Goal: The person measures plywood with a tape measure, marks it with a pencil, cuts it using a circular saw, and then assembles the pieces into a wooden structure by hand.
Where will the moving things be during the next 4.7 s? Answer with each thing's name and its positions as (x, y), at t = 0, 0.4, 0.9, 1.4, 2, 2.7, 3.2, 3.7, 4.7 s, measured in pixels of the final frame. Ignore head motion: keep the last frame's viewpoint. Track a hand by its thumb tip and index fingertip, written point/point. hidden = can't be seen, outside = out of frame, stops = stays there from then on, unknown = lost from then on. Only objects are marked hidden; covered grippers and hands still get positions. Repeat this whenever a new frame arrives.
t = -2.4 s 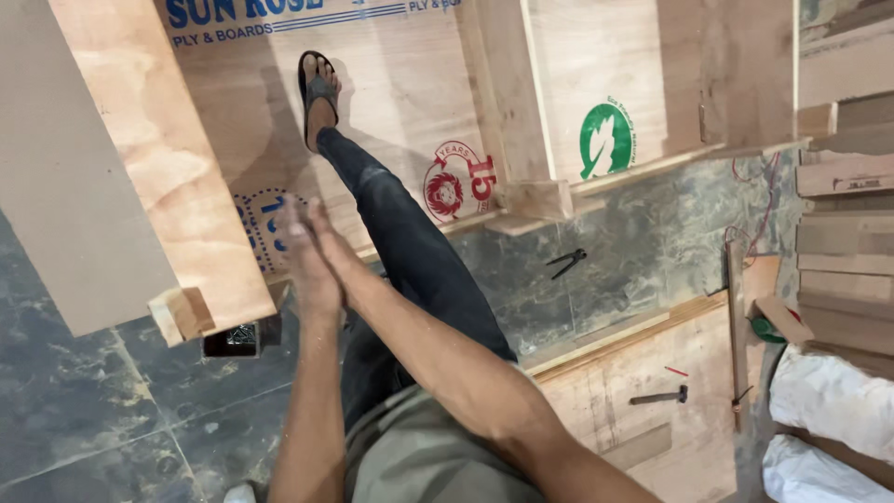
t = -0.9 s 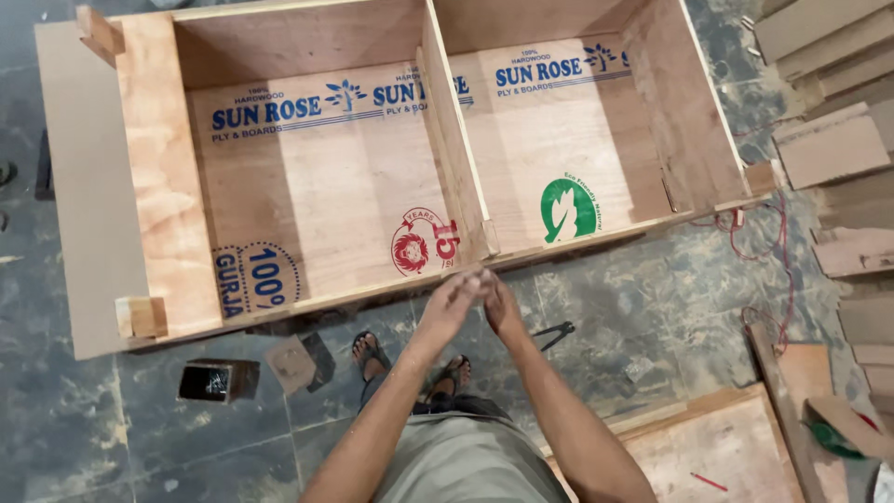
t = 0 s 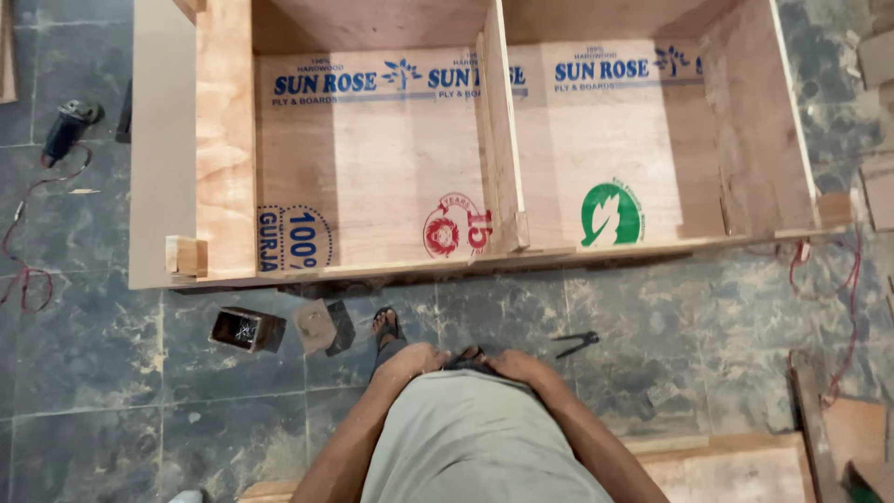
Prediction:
left hand: (449, 352)/(438, 359) (416, 338)/(407, 346) (367, 262)/(383, 263) (357, 267)/(377, 264) (329, 247)/(357, 254) (346, 230)/(375, 234) (337, 231)/(372, 245) (186, 210)/(249, 191) (475, 285)/(494, 292)
right hand: (481, 353)/(492, 360) (452, 332)/(462, 334) (382, 273)/(378, 268) (376, 276)/(370, 268) (338, 269)/(331, 277) (355, 253)/(345, 256) (346, 257)/(341, 253) (467, 223)/(482, 216) (507, 310)/(500, 302)

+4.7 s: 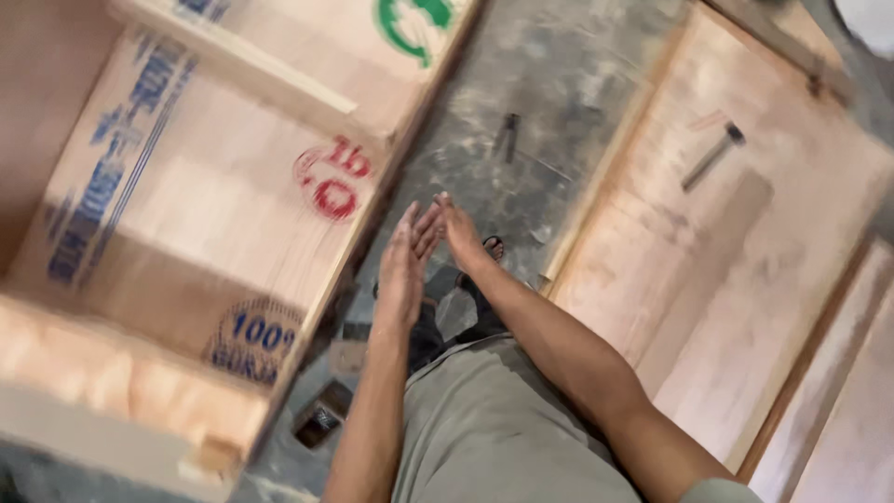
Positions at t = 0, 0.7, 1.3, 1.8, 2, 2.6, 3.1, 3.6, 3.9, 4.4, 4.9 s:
yellow and black tape measure: (814, 84) (814, 84) (814, 84) (814, 84) (814, 84) (814, 84) (814, 84) (814, 84) (814, 84) (807, 48) (846, 57)
narrow light plywood plank: hidden hidden (769, 52) (769, 52) (769, 52) (769, 52) (769, 52) (769, 52) (769, 52) (798, 69) (849, 65)
left hand: (401, 225)/(419, 205) (660, 144)/(656, 132) (848, 38)/(825, 63) outside outside outside outside outside (829, 96)/(810, 99) (802, 91)/(784, 104) (845, 87)/(843, 88)
right hand: (443, 198)/(432, 197) (702, 157)/(648, 140) (824, 78)/(776, 74) outside outside outside outside outside (819, 88)/(809, 72) (801, 53)/(801, 44) (851, 46)/(835, 49)

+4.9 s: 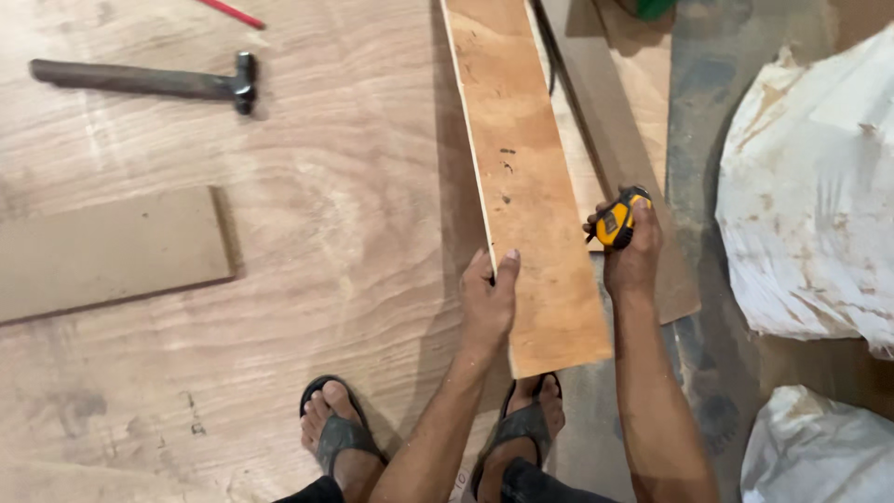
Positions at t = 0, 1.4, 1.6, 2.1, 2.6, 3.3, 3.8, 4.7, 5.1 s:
yellow and black tape measure: (616, 221) (481, 282) (524, 287) (525, 282) (522, 283) (470, 276) (484, 260) (480, 248) (307, 221)
narrow light plywood plank: (520, 168) (405, 244) (405, 244) (405, 244) (405, 244) (382, 139) outside outside outside
left hand: (511, 253)/(521, 260) (399, 285)/(401, 285) (390, 298)/(380, 300) (392, 299)/(379, 304) (390, 291)/(380, 299) (384, 234)/(381, 253) outside (65, 396)/(51, 413) (219, 192)/(221, 152)
right hand: (645, 201)/(622, 191) (465, 281)/(475, 263) (510, 284)/(526, 259) (516, 274)/(525, 252) (511, 274)/(518, 255) (470, 260)/(468, 237) (490, 245)/(467, 231) (459, 263)/(469, 228) (320, 238)/(324, 178)

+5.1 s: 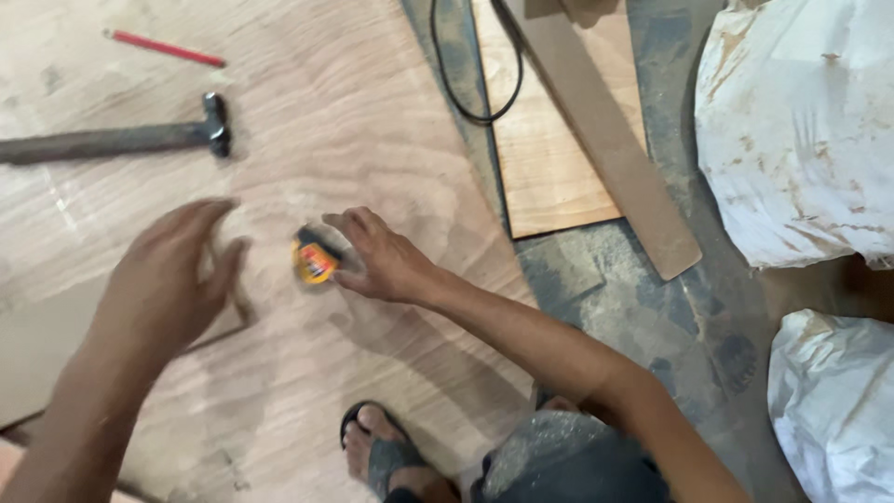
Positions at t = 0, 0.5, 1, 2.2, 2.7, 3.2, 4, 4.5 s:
long brown board strip: (603, 129) (553, 35) (450, 24) (421, 57) stops
wide plywood board: (556, 126) (556, 126) (556, 126) (556, 126) (556, 126) (556, 126) (552, 97) (648, 95)
left hand: (232, 252)/(224, 211) (445, 70)/(416, 27) (433, 68)/(409, 33) (435, 70)/(409, 33) (441, 79)/(412, 38) (438, 82)/(409, 39) (447, 99)/(419, 51) (511, 166)/(511, 147)
right hand: (337, 274)/(329, 213) (574, 121)/(620, 75) (441, 66)/(483, 26) outside unknown

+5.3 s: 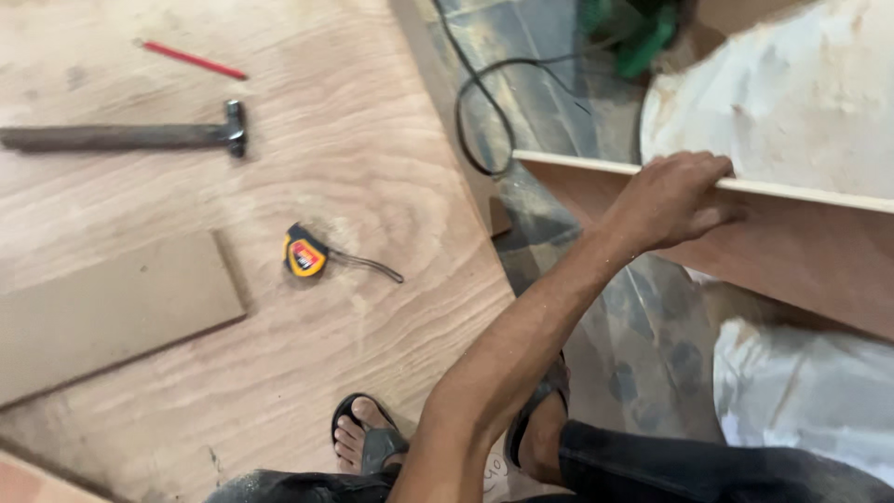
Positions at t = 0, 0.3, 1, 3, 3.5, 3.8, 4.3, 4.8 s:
yellow and black tape measure: (306, 251) (306, 251) (306, 251) (264, 214) (257, 202) (257, 214) (320, 361) (385, 346)
wide plywood board: (754, 245) (725, 172) (634, 61) (381, 107) (381, 107) (442, 218) (433, 213) (423, 178)
red pencil: (193, 60) (193, 60) (193, 60) hidden hidden (552, 197) (561, 264) (561, 263)
left hand: (745, 214)/(725, 183) (676, 187)/(661, 181) (534, 37)/(528, 75) (281, 208)/(231, 192) (277, 207)/(225, 193) (279, 225)/(239, 203) (353, 362)/(323, 363) (388, 334)/(382, 322)
right hand: (684, 267)/(698, 252) (676, 237)/(688, 221) (657, 154)/(661, 151) unknown

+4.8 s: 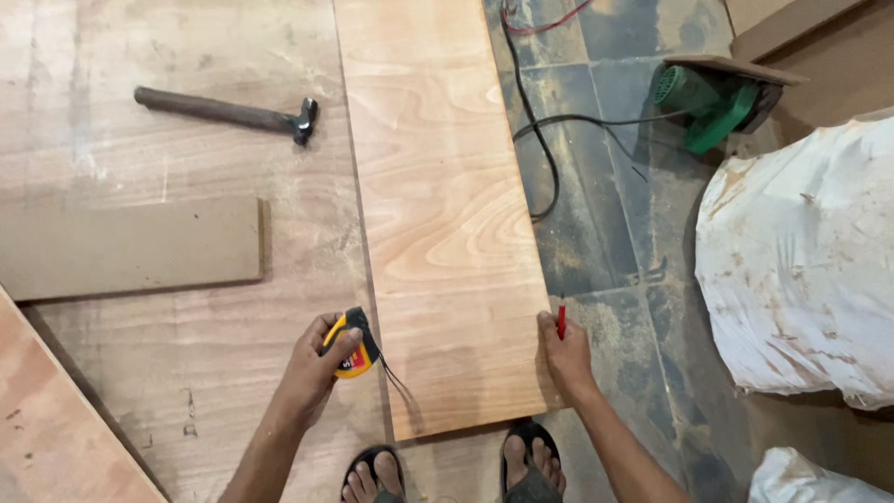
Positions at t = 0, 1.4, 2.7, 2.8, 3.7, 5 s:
yellow and black tape measure: (351, 345) (310, 401) (418, 384) (423, 389) (529, 342) (502, 375)
wide plywood board: (444, 203) (389, 249) (436, 323) stops
red pencil: (562, 320) (507, 313) (405, 362) (409, 368) (542, 321) (510, 353)
left hand: (354, 332)/(355, 321) (344, 389)/(351, 392) (415, 373)/(414, 372) (420, 379)/(420, 381) (383, 373)/(375, 384) (344, 412)/(336, 421)
right hand: (545, 313)/(539, 335) (507, 314)/(518, 325) (423, 388)/(428, 350) (422, 403)/(432, 361) (564, 333)/(583, 302) (532, 354)/(545, 367)

